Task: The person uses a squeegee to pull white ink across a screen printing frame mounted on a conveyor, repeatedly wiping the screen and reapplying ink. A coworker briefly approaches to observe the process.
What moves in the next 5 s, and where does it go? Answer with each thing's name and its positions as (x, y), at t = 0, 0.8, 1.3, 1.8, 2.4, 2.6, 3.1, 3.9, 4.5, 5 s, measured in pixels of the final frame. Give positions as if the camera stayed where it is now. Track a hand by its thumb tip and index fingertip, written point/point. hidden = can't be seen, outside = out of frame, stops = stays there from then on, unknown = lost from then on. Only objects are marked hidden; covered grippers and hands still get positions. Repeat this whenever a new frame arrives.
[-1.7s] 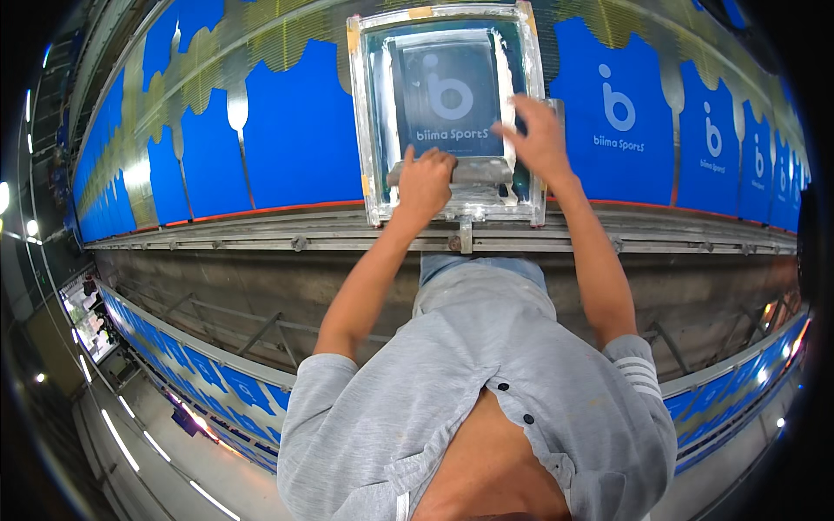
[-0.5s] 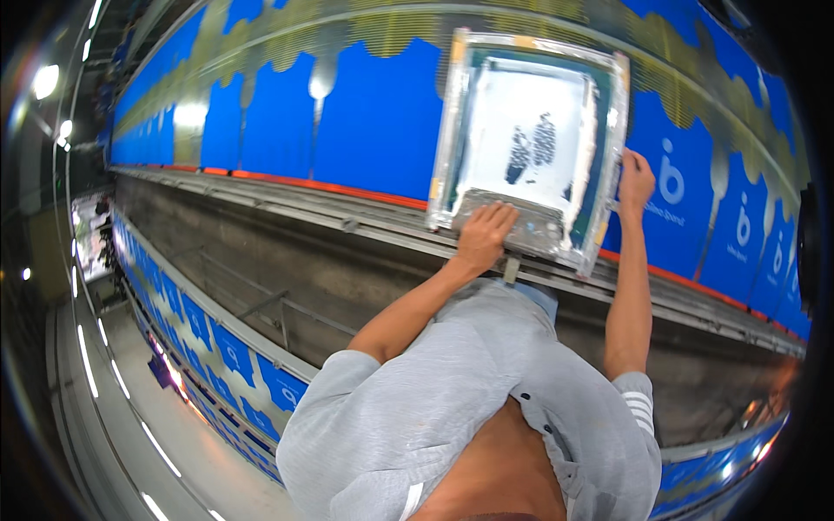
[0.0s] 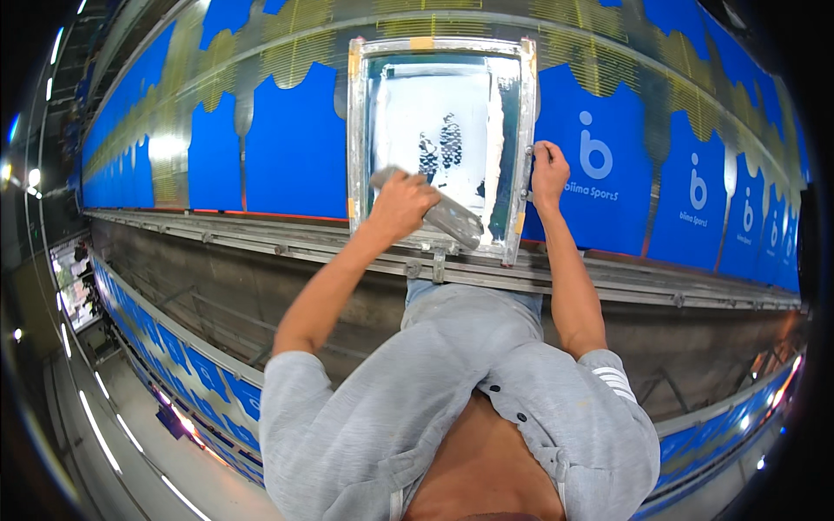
metal screen printing frame: (440, 143) (440, 143) (436, 145) (436, 145) (442, 140) (442, 145) (446, 146) (326, 142) stops
grey squeegee: (430, 208) (422, 179) (438, 90) (434, 163) (452, 200) (436, 184) (436, 130) (310, 204) (308, 204) (312, 83)
left hand: (423, 205)/(431, 201) (415, 175)/(434, 175) (414, 99)/(415, 85) (404, 167)/(415, 158) (433, 203)/(436, 196) (414, 177)/(427, 171) (429, 136)/(443, 122) (298, 208)/(302, 199) (295, 205)/(300, 201) (292, 90)/(299, 85)
right hand: (540, 146)/(539, 145) (538, 142)/(543, 142) (470, 92)/(467, 91) (468, 171)/(462, 165) (537, 136)/(555, 129) (531, 145)/(538, 144) (538, 143)/(542, 145) (405, 130)/(407, 129) (362, 133)/(373, 126) (334, 86)/(334, 84)

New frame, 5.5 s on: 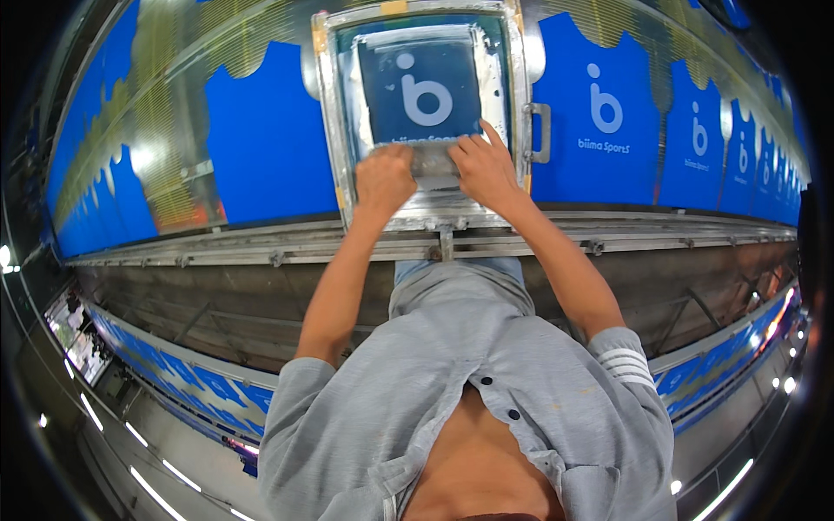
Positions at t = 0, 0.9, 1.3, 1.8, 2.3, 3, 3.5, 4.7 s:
metal screen printing frame: (424, 115) (428, 113) (428, 111) (395, 111) (278, 137) (275, 141) (275, 141) (287, 140)
grey squeegee: (434, 160) (414, 149) (426, 67) (396, 204) (287, 211) (273, 122) (270, 123) (261, 74)
left hand: (401, 166)/(406, 157) (386, 154)/(392, 136) (394, 79)/(410, 63) (373, 208)/(382, 194) (267, 216)/(274, 203) (250, 137)/(256, 131) (247, 133)/(255, 125) (245, 89)/(256, 77)
right hand: (464, 162)/(460, 160) (527, 105)/(537, 99) (534, 103)/(543, 96) (507, 85)/(507, 82) (361, 105)/(367, 104) (293, 121)/(293, 116) (292, 117)/(290, 115) (360, 117)/(378, 108)

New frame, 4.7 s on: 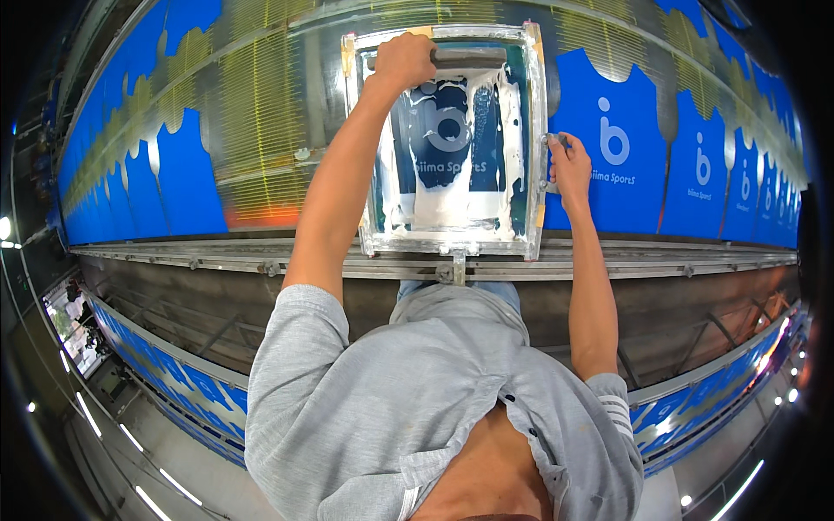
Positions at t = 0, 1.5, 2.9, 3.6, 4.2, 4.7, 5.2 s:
metal screen printing frame: (447, 141) (246, 157) (228, 167) (228, 167) (228, 167) (244, 165) (234, 163)
grey squeegee: (446, 60) (245, 229) (227, 197) (214, 148) (220, 216) (210, 119) (219, 228)
left hand: (423, 70)/(433, 61) (241, 235)/(240, 222) (213, 200)/(219, 195) (201, 154)/(209, 145) (215, 218)/(217, 205) (201, 134)/(210, 121) (214, 229)/(216, 216)
right hand: (551, 141)/(557, 135) (316, 123)/(322, 117) (247, 151)/(257, 139) (229, 142)/(228, 142) (239, 172)/(255, 149) (275, 151)/(296, 146) (269, 137)/(285, 135)

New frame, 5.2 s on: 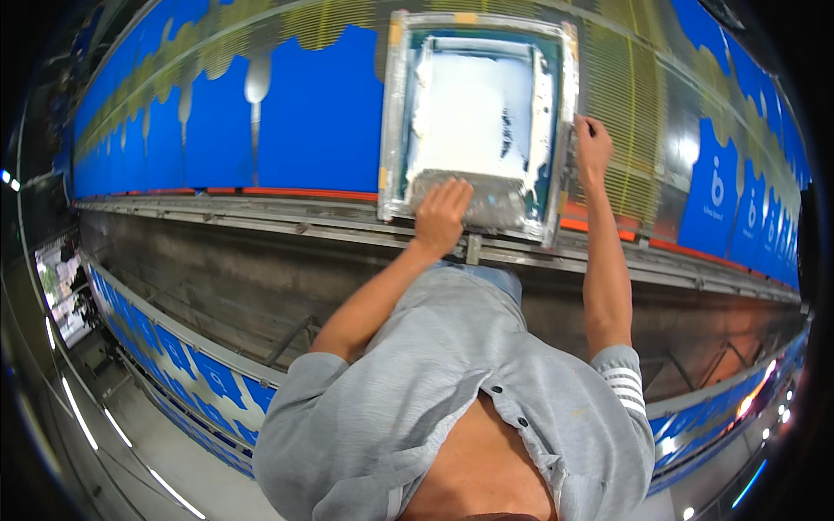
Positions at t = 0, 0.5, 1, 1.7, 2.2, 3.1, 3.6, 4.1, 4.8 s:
metal screen printing frame: (480, 124) (344, 110) (342, 115) (337, 123) (337, 123) (345, 123) (329, 120) (236, 123) (229, 131)
grey squeegee: (469, 203) (330, 188) (333, 168) (331, 64) (321, 168) (329, 59) (308, 199) (228, 170) (232, 97)
left hand: (453, 203)/(468, 184) (319, 202)/(328, 183) (312, 171)/(318, 168) (303, 72)/(313, 66) (297, 172)/(304, 162) (314, 71)/(327, 59) (297, 205)/(307, 187) (211, 174)/(217, 168) (215, 104)/(226, 94)
right hand: (579, 118)/(582, 121) (433, 103)/(436, 102) (419, 101)/(424, 101) (359, 61)/(357, 60) (345, 171)/(345, 167) (413, 108)/(432, 110) (406, 93)/(415, 96) (280, 112)/(287, 111) (242, 96)/(244, 92)

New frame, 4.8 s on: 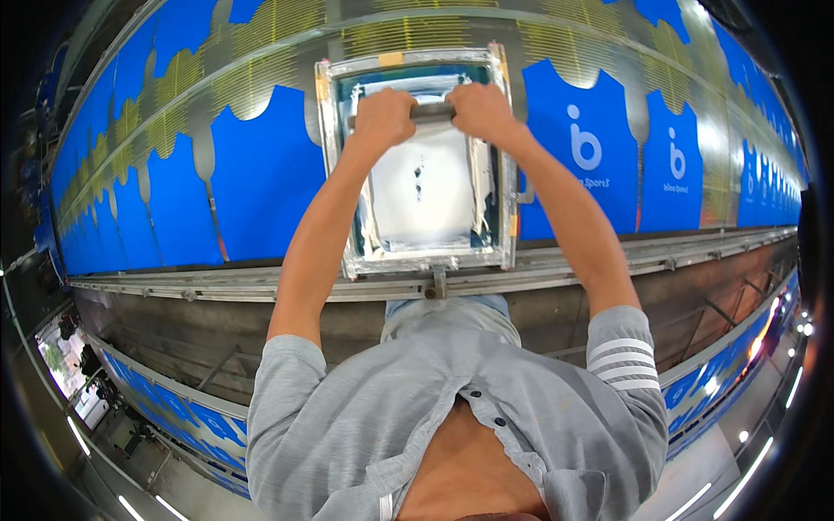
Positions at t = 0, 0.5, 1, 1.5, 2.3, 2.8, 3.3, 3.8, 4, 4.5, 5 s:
metal screen printing frame: (421, 159) (421, 159) (421, 159) (421, 161) (413, 161) (308, 171) (307, 177) (306, 181) (306, 181) (306, 181) (316, 177)
grey squeegee: (431, 112) (423, 166) (427, 233) (418, 192) (419, 252) (313, 250) (308, 250) (296, 145) (289, 107) (301, 231) (309, 248)
left hand: (397, 120)/(407, 106) (388, 174)/(399, 161) (401, 237)/(410, 223) (391, 189)/(394, 170) (404, 256)/(410, 243) (289, 253)/(299, 241) (289, 253)/(296, 243) (272, 157)/(275, 150) (259, 124)/(269, 113) (276, 233)/(284, 223) (292, 248)/(297, 243)
right hand: (457, 114)/(453, 108) (459, 165)/(453, 164) (461, 205)/(473, 182) (517, 148)/(520, 143) (515, 132)/(516, 129) (390, 155)/(392, 154) (384, 151)/(388, 148) (320, 142)/(319, 138) (316, 107)/(314, 98) (327, 227)/(326, 224) (377, 157)/(403, 145)

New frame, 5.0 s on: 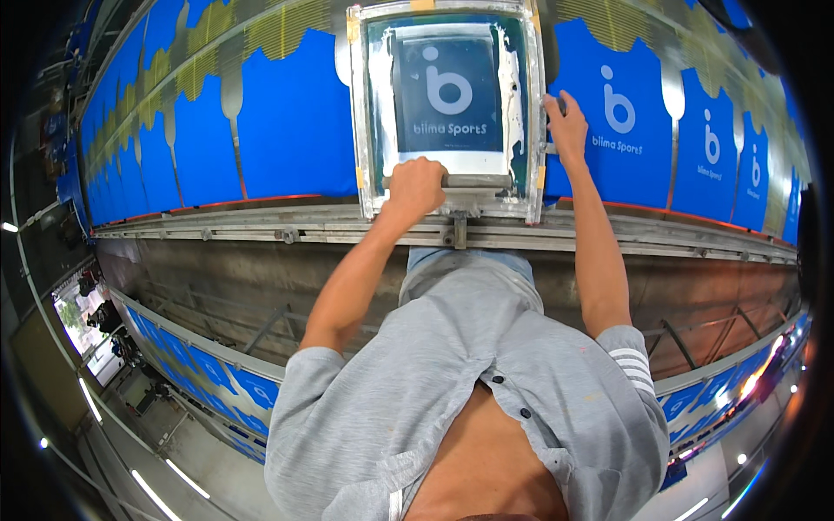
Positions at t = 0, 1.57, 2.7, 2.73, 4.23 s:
metal screen printing frame: (447, 111) (315, 117) (300, 127) (300, 127) (314, 126)
grey squeegee: (453, 184) (246, 141) (307, 108) (304, 95) (300, 63)
left hand: (432, 181)/(437, 177) (251, 157)/(250, 157) (282, 121)/(293, 113) (281, 104)/(292, 96) (280, 69)/(289, 60)
right hand: (545, 98)/(562, 94) (401, 95)/(406, 95) (321, 104)/(324, 95) (323, 92)/(320, 87) (384, 96)/(397, 97)

